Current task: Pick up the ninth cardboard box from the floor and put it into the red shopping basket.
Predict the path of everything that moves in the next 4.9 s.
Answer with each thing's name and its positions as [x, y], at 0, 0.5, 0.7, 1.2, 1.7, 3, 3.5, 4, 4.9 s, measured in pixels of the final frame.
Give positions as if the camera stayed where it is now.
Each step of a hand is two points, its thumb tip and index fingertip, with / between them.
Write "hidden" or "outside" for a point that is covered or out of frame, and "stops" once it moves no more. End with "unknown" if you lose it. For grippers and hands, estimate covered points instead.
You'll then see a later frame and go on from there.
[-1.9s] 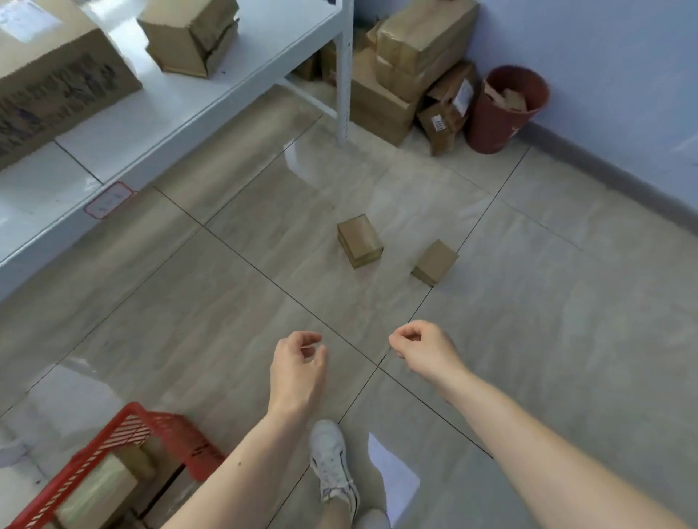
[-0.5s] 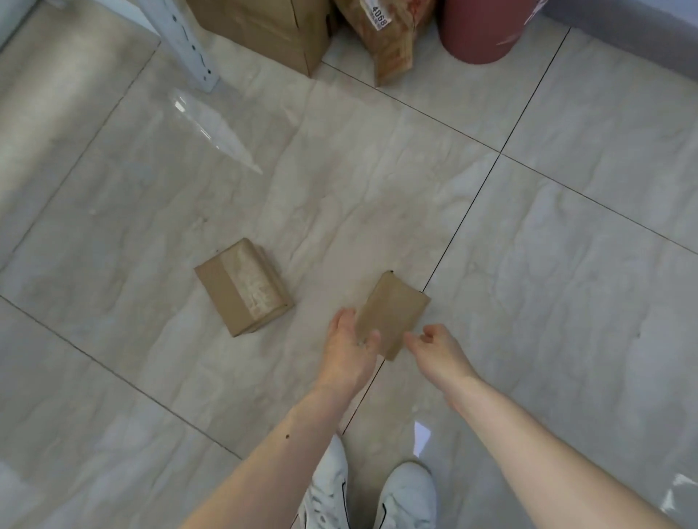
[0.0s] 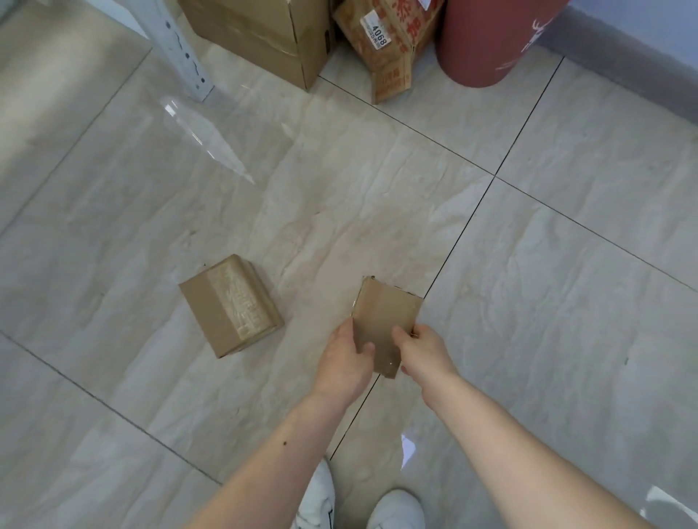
small plain cardboard box: [385, 324] [346, 312] [279, 309] outside hidden hidden outside outside outside
left hand: [368, 343]/[362, 323] [275, 315]/[270, 302] [163, 327]/[144, 306] unknown
right hand: [397, 329]/[394, 332] [378, 305]/[387, 307] [330, 290]/[347, 287] outside unknown

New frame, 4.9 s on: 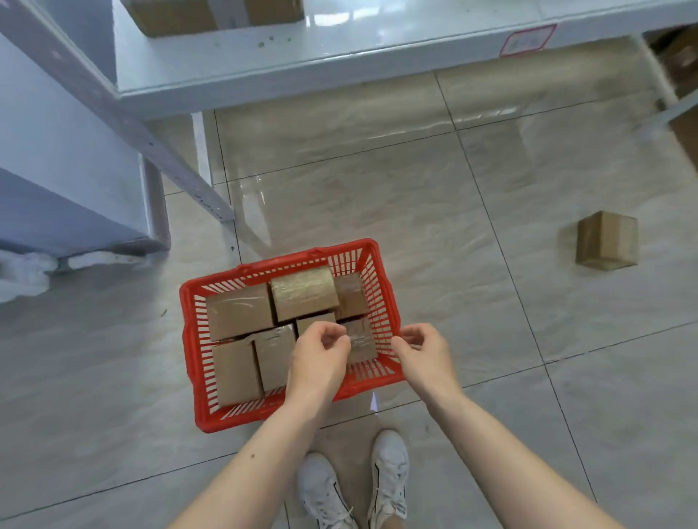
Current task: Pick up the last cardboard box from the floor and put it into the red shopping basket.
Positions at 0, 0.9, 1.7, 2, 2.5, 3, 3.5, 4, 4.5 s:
small cardboard box with shiny tape: [606, 241] [606, 241] [606, 241] [606, 241] [603, 242] [676, 209] outside [695, 186] [561, 237]
left hand: [343, 333]/[347, 328] [675, 292]/[675, 287] outside/[695, 210] [687, 222]/[657, 213] [624, 241]/[607, 239] outside/[691, 196] outside outside/[697, 146] [625, 216]/[539, 208]
right hand: [392, 340]/[396, 334] outside outside outside [633, 244]/[623, 250] outside outside outside [622, 231]/[616, 232]

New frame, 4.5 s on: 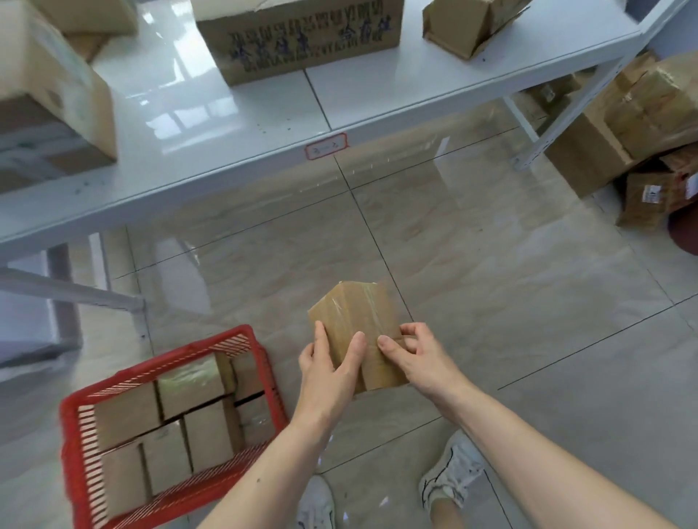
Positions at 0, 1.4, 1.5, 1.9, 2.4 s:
small cardboard box with shiny tape: [358, 333] [235, 424] [240, 422] [248, 422] [247, 420]
left hand: [362, 332]/[321, 316] [211, 441]/[208, 413] [218, 439]/[213, 412] [234, 442]/[226, 415] [225, 435]/[218, 413]
right hand: [378, 337]/[392, 328] [227, 433]/[241, 412] [234, 430]/[246, 410] [245, 429]/[259, 407] [248, 423]/[262, 402]

